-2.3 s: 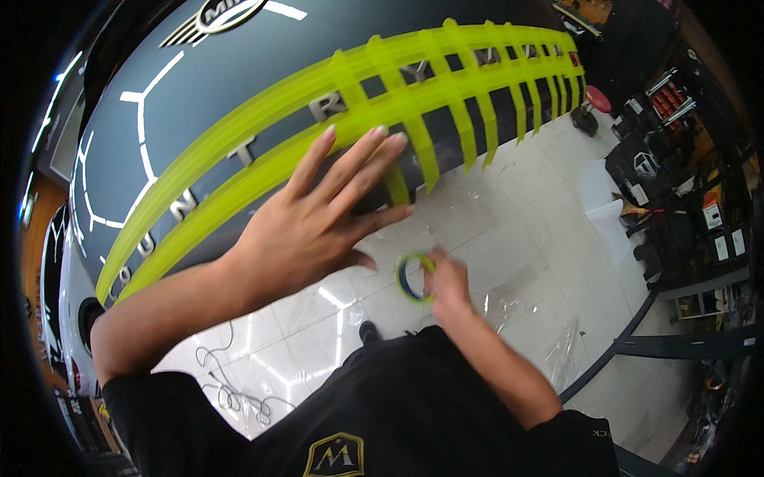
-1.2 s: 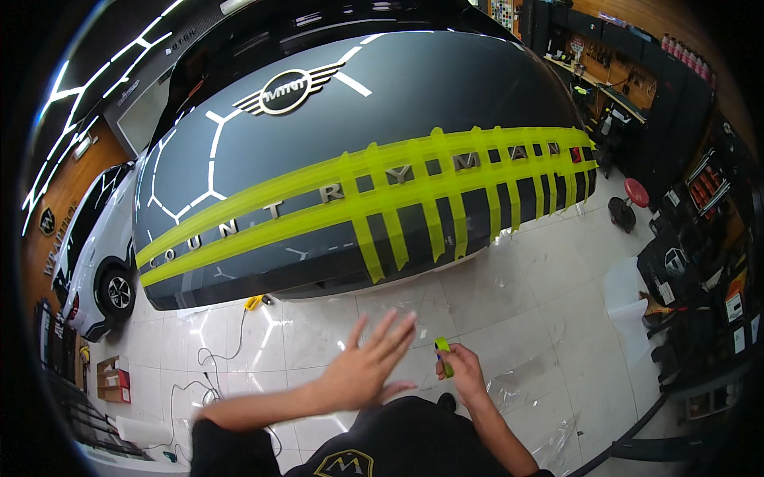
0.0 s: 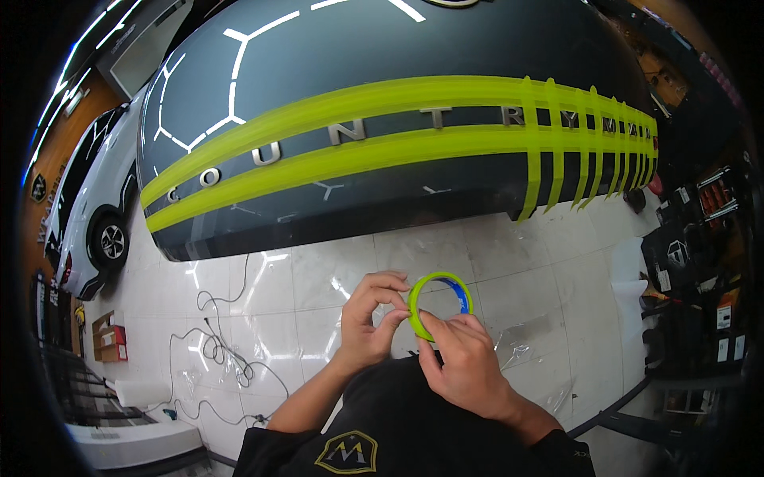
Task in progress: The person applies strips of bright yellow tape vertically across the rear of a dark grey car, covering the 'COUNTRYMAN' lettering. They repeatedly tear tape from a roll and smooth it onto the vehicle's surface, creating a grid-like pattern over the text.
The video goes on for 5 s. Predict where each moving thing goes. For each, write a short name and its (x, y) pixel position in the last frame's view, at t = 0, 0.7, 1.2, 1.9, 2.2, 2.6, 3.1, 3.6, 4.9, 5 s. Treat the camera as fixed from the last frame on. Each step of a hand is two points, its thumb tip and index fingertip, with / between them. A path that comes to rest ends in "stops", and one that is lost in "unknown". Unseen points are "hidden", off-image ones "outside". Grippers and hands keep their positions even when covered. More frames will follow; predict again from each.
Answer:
roll of yellow tape: (439, 306) (492, 285) (501, 280) (492, 260) stops
strip of yellow tape: hidden (456, 162) (484, 164) (486, 153) (491, 152) stops
left hand: (407, 309)/(403, 303) (409, 57)/(413, 58) (467, 80)/(464, 82) (467, 69)/(473, 77) (486, 76)/(490, 71) (488, 79)/(492, 73) (478, 78)/(485, 72) (483, 76)/(486, 72) (488, 73)/(482, 73) (491, 71)/(485, 72)
right hand: (422, 345)/(421, 313) (458, 341)/(497, 294) (490, 292)/(495, 243) (491, 285)/(491, 237) (493, 286)/(492, 238) (492, 287)/(493, 240) (490, 286)/(493, 237) (494, 290)/(494, 241) (490, 286)/(492, 239) (490, 285)/(492, 240)

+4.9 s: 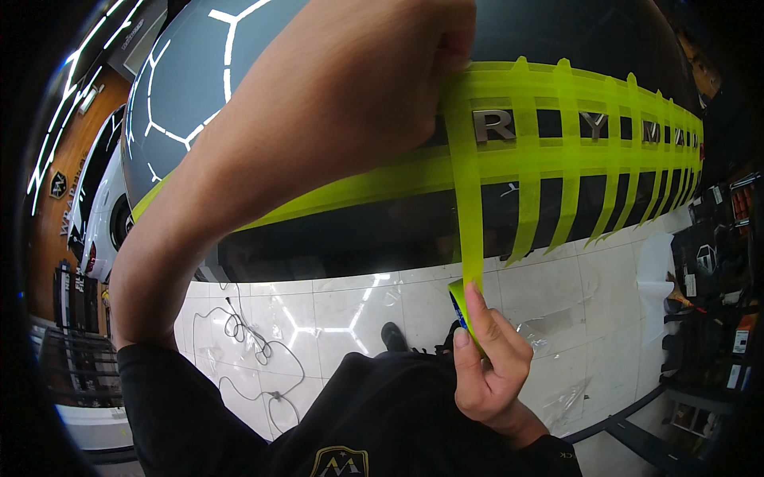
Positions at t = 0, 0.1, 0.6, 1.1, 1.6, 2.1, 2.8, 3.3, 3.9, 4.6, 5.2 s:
roll of yellow tape: (463, 309) (464, 309) (464, 306) (470, 312) (467, 315) (466, 304) (467, 281) (482, 295) (466, 285) (473, 321) (486, 377)
strip of yellow tape: (467, 179) (468, 179) (467, 183) (472, 175) (467, 166) (468, 195) (476, 159) (506, 151) (491, 148) (464, 133) (464, 133)
left hand: (446, 54)/(434, 57) (451, 52)/(440, 54) (447, 148)/(479, 90) (434, 252)/(476, 158) (415, 111)/(445, 59) (465, 190)/(497, 104) (441, 303)/(488, 218) (449, 320)/(501, 251) (436, 312)/(494, 254) (425, 301)/(476, 276) (191, 304)/(121, 261)
right hand: (464, 334)/(469, 283) (464, 333)/(470, 283) (464, 324)/(466, 275) (472, 323)/(478, 272) (464, 320)/(475, 272) (475, 317)/(497, 267) (479, 278)/(458, 280) (501, 278)/(483, 275) (489, 264)/(480, 261) (491, 306)/(486, 311) (461, 410)/(488, 378)

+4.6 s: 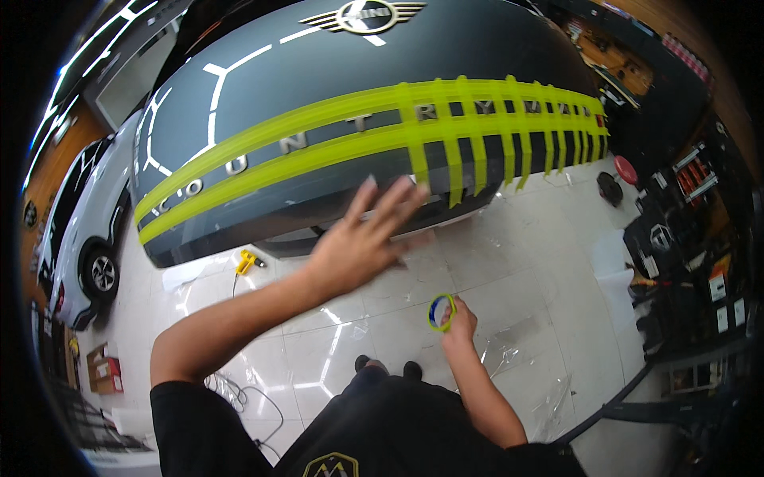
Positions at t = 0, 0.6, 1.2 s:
roll of yellow tape: (442, 312) (459, 297) (437, 210)
dark grey car tailgate: (370, 107) (370, 107) outside
left hand: (398, 267)/(434, 235) (240, 215)/(205, 161) (156, 57)/(140, 2)
right hand: (455, 296)/(451, 301) (448, 336)/(461, 298) (442, 158)/(474, 77)

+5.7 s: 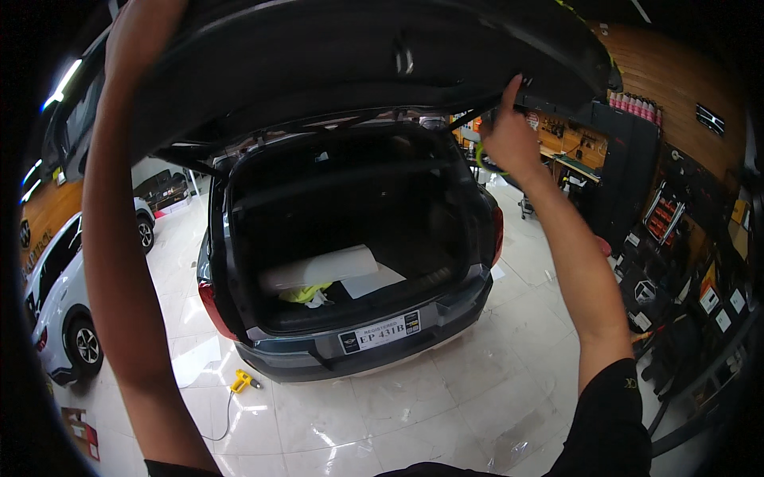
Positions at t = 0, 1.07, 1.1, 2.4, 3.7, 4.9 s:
roll of yellow tape: (487, 157) (451, 273) (447, 274) (435, 380) (424, 405) (420, 390)
dark grey car tailgate: (352, 66) (370, 164) (367, 170) (392, 278) stops
left hand: outside (222, 307)/(204, 262) (227, 314)/(208, 269) (299, 396)/(293, 371) (403, 404)/(403, 400) (373, 280)/(380, 271)
right hand: (486, 125)/(524, 78) (450, 258)/(467, 237) (449, 261)/(462, 242) (440, 371)/(446, 354) (420, 428)/(428, 386) (425, 402)/(423, 370)

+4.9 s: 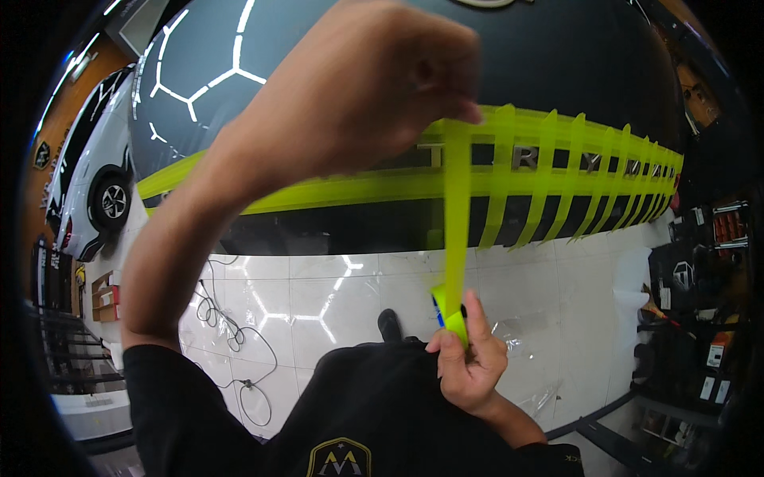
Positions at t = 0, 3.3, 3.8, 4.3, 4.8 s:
roll of yellow tape: (449, 315) (444, 286) (446, 285) (448, 286) (445, 277)
strip of yellow tape: (457, 209) (459, 187) (463, 185) (452, 180) (461, 191)
right hand: (448, 333)/(466, 287) (454, 310)/(454, 275) (456, 307)/(456, 272) (457, 305)/(456, 272) (454, 290)/(454, 259)

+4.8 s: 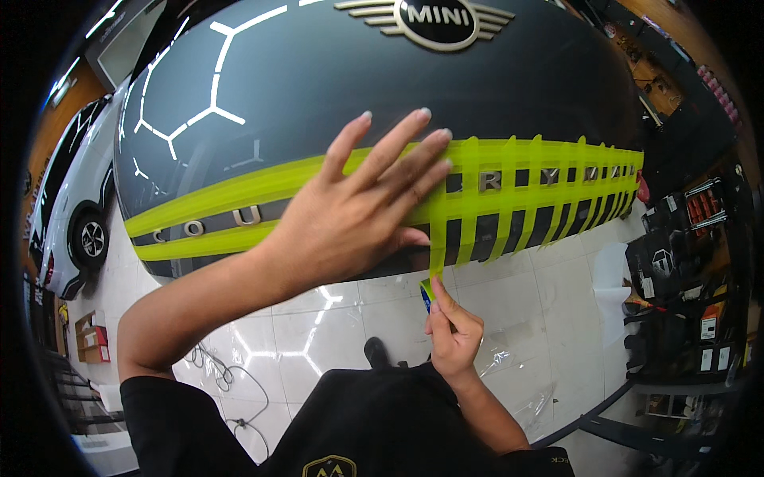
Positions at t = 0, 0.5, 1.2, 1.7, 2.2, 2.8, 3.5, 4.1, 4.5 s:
roll of yellow tape: (429, 296) (437, 296) (442, 297) (434, 290) (432, 287) (441, 332) (469, 338) (465, 341) (440, 331)
left hand: (418, 242)/(446, 176) (417, 284)/(452, 225) (414, 300)/(461, 257) (416, 292)/(456, 256) (404, 277)/(453, 257) (413, 362)/(436, 321) (460, 359)/(463, 318) (437, 341)/(447, 329) (412, 341)/(411, 336)
right hand: (438, 307)/(435, 278) (446, 302)/(473, 266) (461, 282)/(469, 269) (453, 269)/(473, 269) (453, 264)/(470, 271) (441, 345)/(460, 326) (455, 356)/(478, 327) (449, 361)/(467, 332) (428, 348)/(442, 319)

